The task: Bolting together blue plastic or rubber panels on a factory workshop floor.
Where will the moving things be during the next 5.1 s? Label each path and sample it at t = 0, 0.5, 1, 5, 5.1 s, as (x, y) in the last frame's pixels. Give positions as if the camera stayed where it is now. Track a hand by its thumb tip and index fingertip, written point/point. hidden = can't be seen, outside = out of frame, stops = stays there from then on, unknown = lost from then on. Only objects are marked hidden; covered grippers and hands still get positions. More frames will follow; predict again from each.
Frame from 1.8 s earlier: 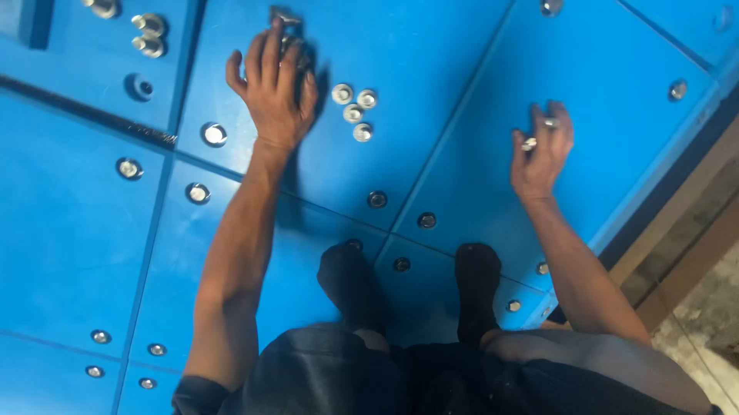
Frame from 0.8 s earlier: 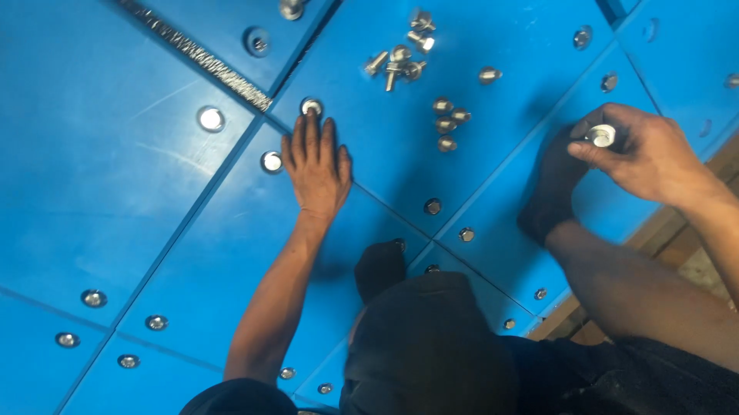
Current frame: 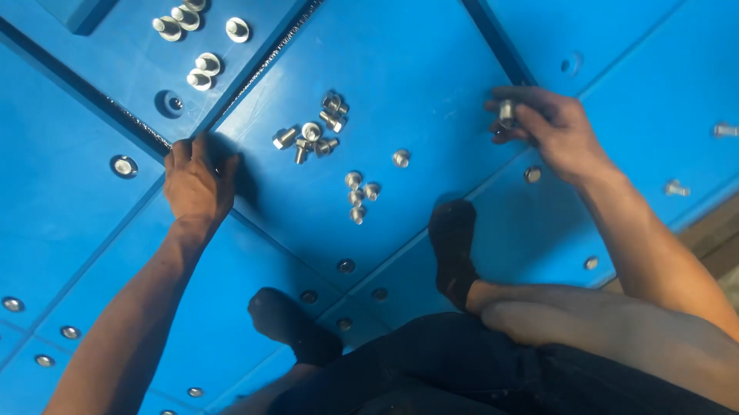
steel hex bolt with washer: (507, 113) outside outside hidden hidden
left hand: (236, 163)/(204, 135) (235, 168)/(205, 136) (236, 165)/(202, 136) (548, 361)/(556, 367) (537, 361)/(544, 365)
right hand: (517, 103)/(499, 89) outside outside (422, 9)/outside outside

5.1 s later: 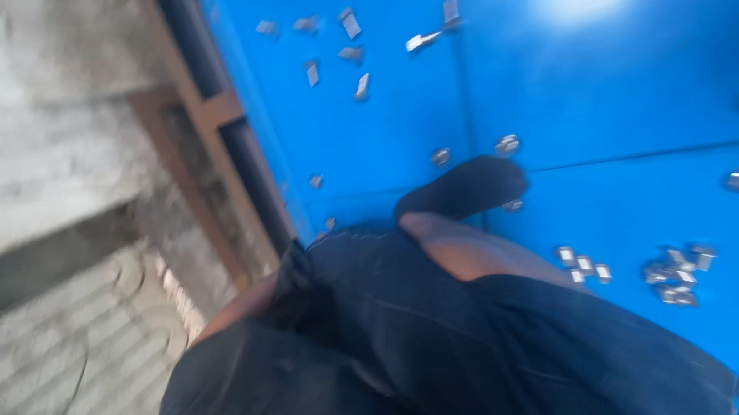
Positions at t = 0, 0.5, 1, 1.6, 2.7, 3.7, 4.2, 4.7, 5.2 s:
left hand: (318, 300)/(307, 298) (431, 175)/(425, 167) (557, 240)/(565, 214) (731, 241)/outside outside outside outside outside outside
right hand: (693, 373)/(711, 379) (723, 408)/(725, 407) (702, 392)/(695, 408) (719, 399)/(723, 407) outside outside outside outside outside

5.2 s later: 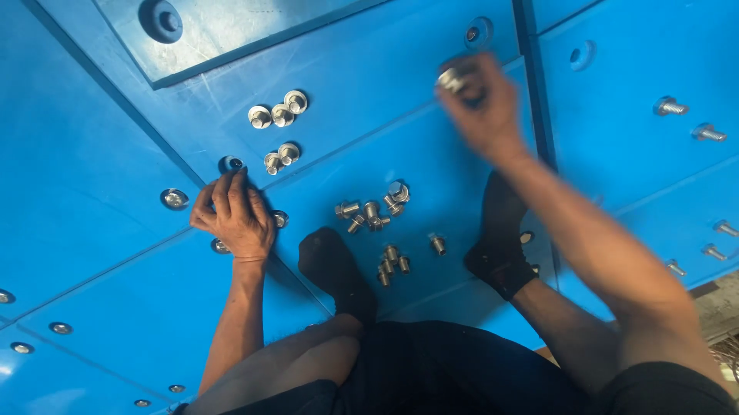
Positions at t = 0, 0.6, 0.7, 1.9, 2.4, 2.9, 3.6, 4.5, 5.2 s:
steel hex bolt with wide washer: (451, 81) (473, 31) (473, 32) (473, 40) hidden hidden (474, 43) (489, 44) (494, 41)
left hand: (252, 187)/(243, 169) (249, 185)/(240, 168) (249, 185)/(239, 168) (250, 194)/(235, 176) (251, 200)/(235, 183) (252, 198)/(239, 181) (253, 194)/(240, 177) (256, 203)/(230, 188) (259, 200)/(233, 188)
right hand: (440, 89)/(449, 71) (489, 53)/(483, 38) (489, 48)/(475, 36) (472, 46)/(494, 38) (483, 33)/(511, 31) (480, 38)/(510, 30) (477, 55)/(491, 41) (495, 60)/(514, 49) (498, 57)/(512, 47)

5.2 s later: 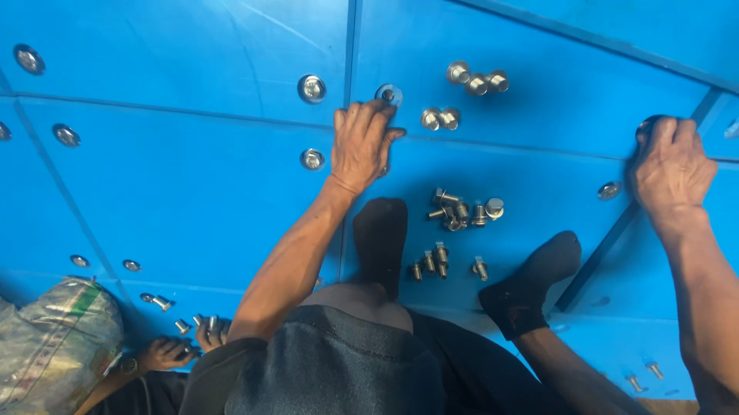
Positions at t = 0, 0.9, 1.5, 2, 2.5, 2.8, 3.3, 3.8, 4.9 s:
steel hex bolt with wide washer: (644, 128) (672, 116) (700, 119) hidden hidden hidden (631, 137) (632, 126) hidden
left hand: (402, 132)/(393, 106) (406, 124)/(399, 102) (407, 119)/(399, 99) (406, 118)/(399, 100) (405, 117)/(398, 96) (391, 118)/(382, 107) (403, 132)/(388, 102) (408, 134)/(394, 103) (413, 121)/(398, 98)
right hand: (644, 142)/(661, 142) (638, 122)/(663, 129) (644, 131)/(679, 115) unknown

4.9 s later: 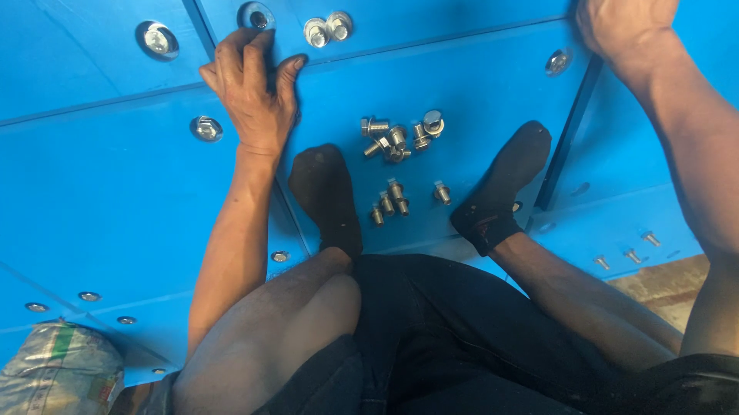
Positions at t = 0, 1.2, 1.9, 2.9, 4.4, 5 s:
steel hex bolt with washer: (442, 194) (261, 45) hidden (253, 31) hidden hidden
left hand: (303, 58)/(271, 33) (265, 80)/(241, 60) (252, 83)/(232, 68) (256, 89)/(234, 69) (251, 84)/(231, 71) (244, 84)/(230, 74)
right hand: (594, 14)/(601, 11) (259, 59)/(238, 42) (257, 49)/(222, 43) (247, 56)/(250, 42) (253, 37)/(258, 25) (245, 50)/(251, 28)

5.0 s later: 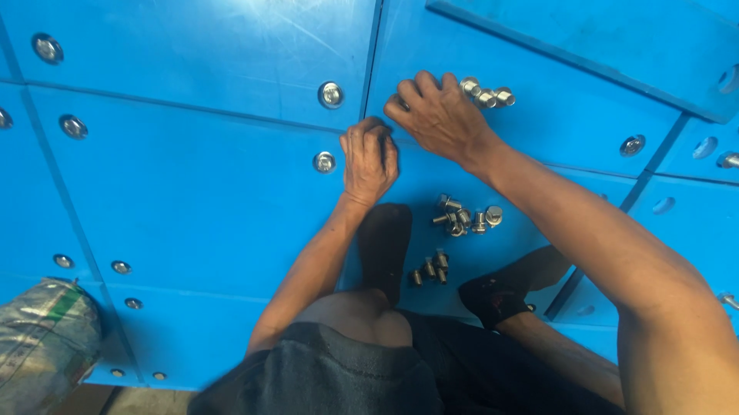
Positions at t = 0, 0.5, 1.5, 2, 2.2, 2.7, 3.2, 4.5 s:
bunch of four steel bolts: (432, 269) (432, 269) (432, 269) (432, 269) (431, 267) hidden hidden (503, 167)
pile of steel hex bolts: (465, 218) (465, 218) (465, 218) (465, 218) (465, 218) (474, 206) (492, 156) (527, 154)
steel hex bolt with wide washer: hidden hidden hidden (470, 125) (480, 141) stops
left hand: (388, 139)/(386, 130) (389, 136)/(388, 127) (391, 133)/(390, 124) (395, 135)/(394, 124) (398, 135)/(397, 123) (402, 132)/(399, 117) (404, 132)/(402, 115) (389, 105)/(380, 90)
right hand: (398, 118)/(415, 107) (406, 115)/(426, 105) (408, 109)/(418, 96) (433, 174)/(439, 165) (453, 278)/(443, 273) (437, 234)/(432, 228) (461, 190)/(458, 178) (581, 178)/(580, 154)

